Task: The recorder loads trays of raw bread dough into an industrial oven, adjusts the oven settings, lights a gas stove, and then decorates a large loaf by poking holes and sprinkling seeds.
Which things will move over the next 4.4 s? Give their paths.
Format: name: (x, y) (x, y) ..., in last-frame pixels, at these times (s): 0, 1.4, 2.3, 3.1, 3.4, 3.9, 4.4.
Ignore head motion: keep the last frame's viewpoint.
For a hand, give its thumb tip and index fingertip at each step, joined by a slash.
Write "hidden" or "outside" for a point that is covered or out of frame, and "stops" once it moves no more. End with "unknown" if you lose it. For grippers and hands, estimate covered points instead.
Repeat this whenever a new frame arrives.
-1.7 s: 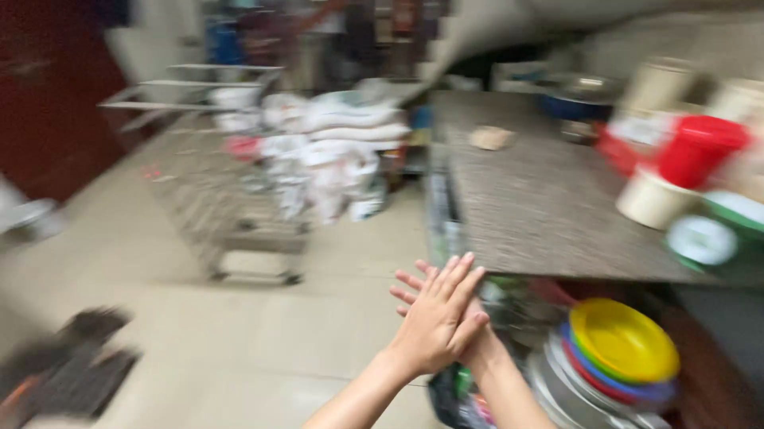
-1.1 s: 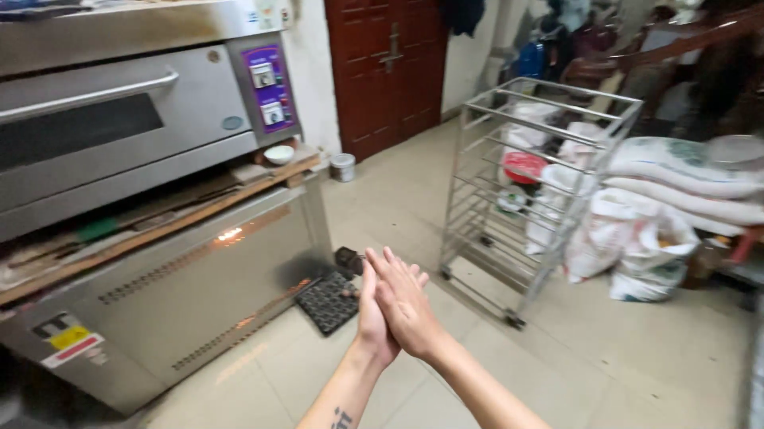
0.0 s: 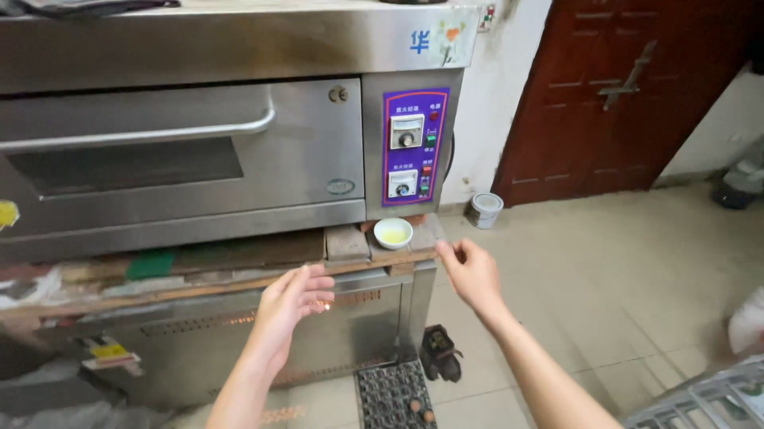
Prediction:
left hand: (306, 275)/(325, 275) (345, 190)/(354, 192) (357, 190)/(365, 194) (388, 210)/(396, 213) (464, 230)/(472, 237) (580, 207)/(586, 214) (579, 156)/(583, 163)
right hand: (442, 249)/(452, 267) (433, 146)/(439, 169) (433, 144)/(439, 163) (456, 178)/(459, 197) (531, 221)/(525, 232) (673, 239)/(668, 247) (681, 181)/(675, 185)

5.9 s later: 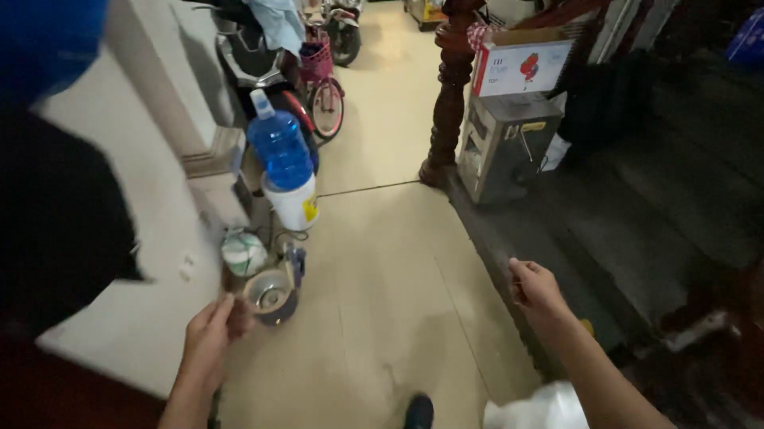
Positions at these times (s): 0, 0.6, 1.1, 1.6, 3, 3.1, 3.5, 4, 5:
left hand: (228, 300)/(243, 305) (260, 131)/(270, 141) (316, 51)/(319, 59) (334, 16)/(336, 23) outside outside outside outside outside
right hand: (515, 261)/(509, 271) (411, 92)/(409, 100) (418, 51)/(415, 56) (412, 2)/(410, 6) outside outside outside outside outside

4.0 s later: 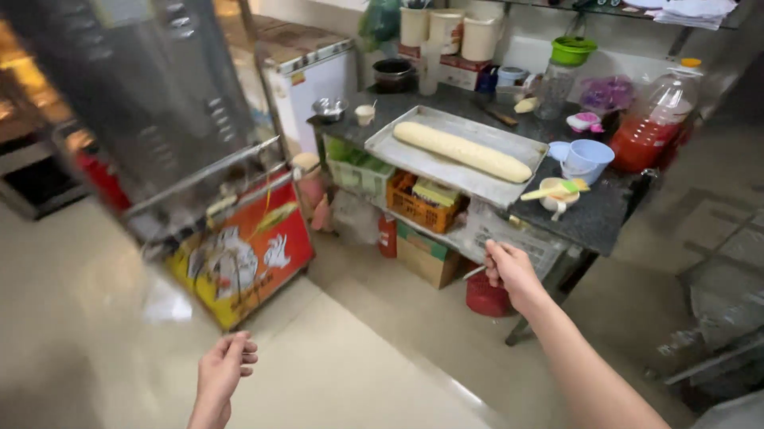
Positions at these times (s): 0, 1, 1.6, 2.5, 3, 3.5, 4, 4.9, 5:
thin dough scoring tool: (374, 105) (374, 105) (375, 100) (377, 79) (404, 85) (409, 92) (403, 84) (404, 91) (404, 92)
left hand: (242, 341)/(252, 342) (352, 113)/(352, 118) (372, 110)/(372, 115) (380, 91)/(380, 94) (403, 94)/(405, 96) (402, 92)/(404, 93) (403, 90)/(402, 95) (405, 98)/(403, 102) (405, 99)/(403, 102)
right hand: (494, 247)/(490, 262) (429, 96)/(427, 104) (422, 101)/(418, 107) (416, 100)/(414, 107) (409, 101)/(409, 104) (420, 112)/(419, 115) (441, 116)/(437, 121) stops

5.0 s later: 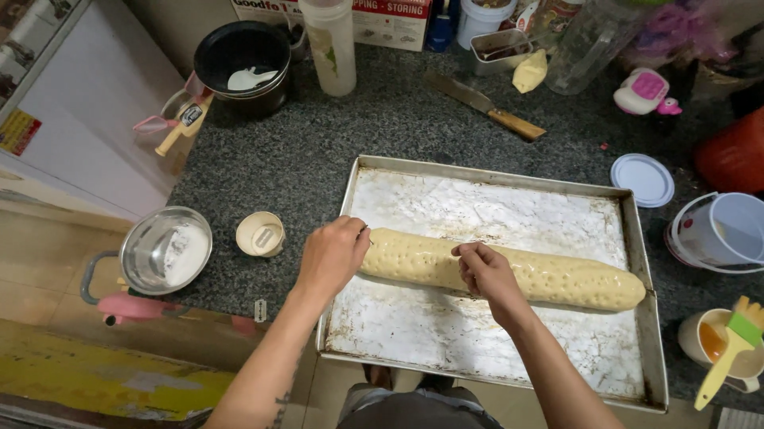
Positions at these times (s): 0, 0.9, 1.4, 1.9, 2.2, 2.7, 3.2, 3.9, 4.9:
thin dough scoring tool: (368, 238) (367, 239) (367, 239) (372, 235) hidden hidden hidden hidden (464, 249)
left hand: (366, 234)/(361, 235) (365, 236)/(362, 236) (363, 235)/(359, 235) (371, 233)/(365, 237) (376, 237)/(368, 243) (396, 239)/(390, 242) (431, 249)/(424, 252) (431, 248)/(424, 254) (458, 248)/(449, 250)
right hand: (464, 250)/(455, 255) (459, 248)/(451, 255) (458, 248)/(450, 254) (461, 247)/(453, 254) (472, 250)/(463, 256) (483, 256)/(473, 261) (492, 262)/(481, 266) (492, 261)/(481, 266) (520, 270)/(506, 274)

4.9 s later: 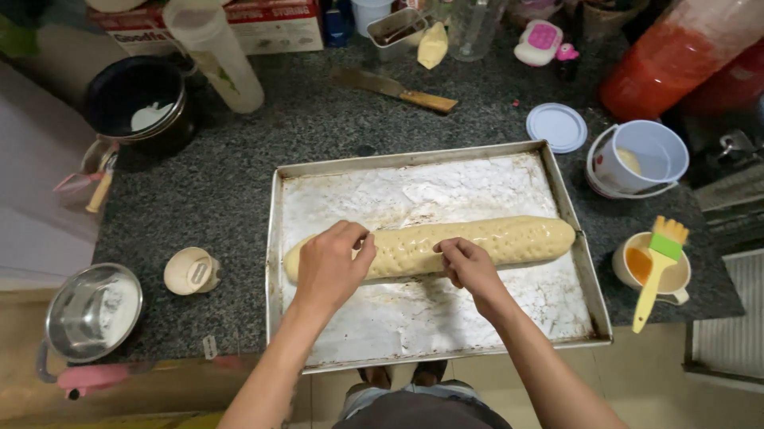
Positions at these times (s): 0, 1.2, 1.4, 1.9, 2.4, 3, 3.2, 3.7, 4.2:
thin dough scoring tool: (362, 242) (398, 236) (399, 237) (399, 235) (441, 239) (442, 238) (447, 241) (445, 242) (494, 223)
left hand: (371, 240)/(365, 243) (401, 235)/(395, 238) (403, 236)/(396, 240) (407, 235)/(398, 238) (450, 237)/(442, 240) (449, 240)/(440, 243) (452, 242)/(442, 246) (452, 244)/(439, 248) (506, 224)/(491, 226)
right hand: (446, 244)/(436, 251) (459, 247)/(449, 253) (463, 247)/(452, 253) (483, 251)/(472, 256) (495, 258)/(484, 263) (497, 259)/(486, 264) (498, 259)/(487, 264) (514, 262)/(502, 268) (535, 263)/(521, 269)

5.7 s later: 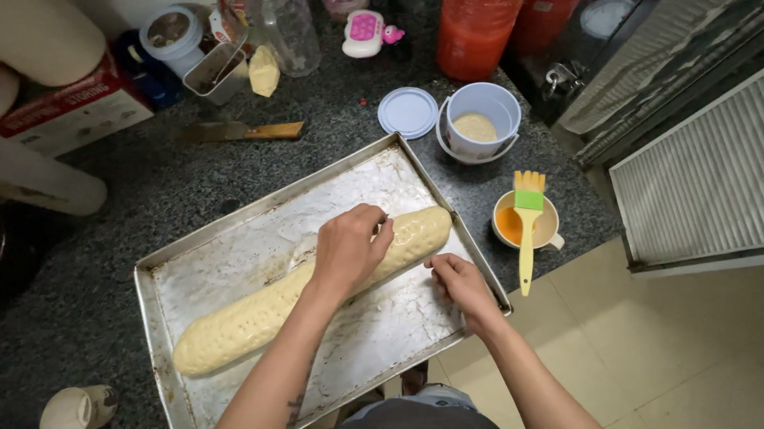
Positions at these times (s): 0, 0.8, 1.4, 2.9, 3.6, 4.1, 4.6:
thin dough scoring tool: (383, 222) (402, 227) (402, 225) outside outside outside hidden
small light blue bucket of sesame seeds: (477, 122) (477, 122) (477, 122) (382, 96) (237, 351) outside outside
left hand: (389, 225)/(380, 229) (404, 227)/(396, 232) (401, 222)/(392, 227) outside outside (351, 428)/(353, 417) outside
right hand: (436, 260)/(426, 268) (448, 261)/(438, 267) (450, 241)/(433, 250) (418, 110)/(421, 119) (280, 326)/(293, 346) outside outside

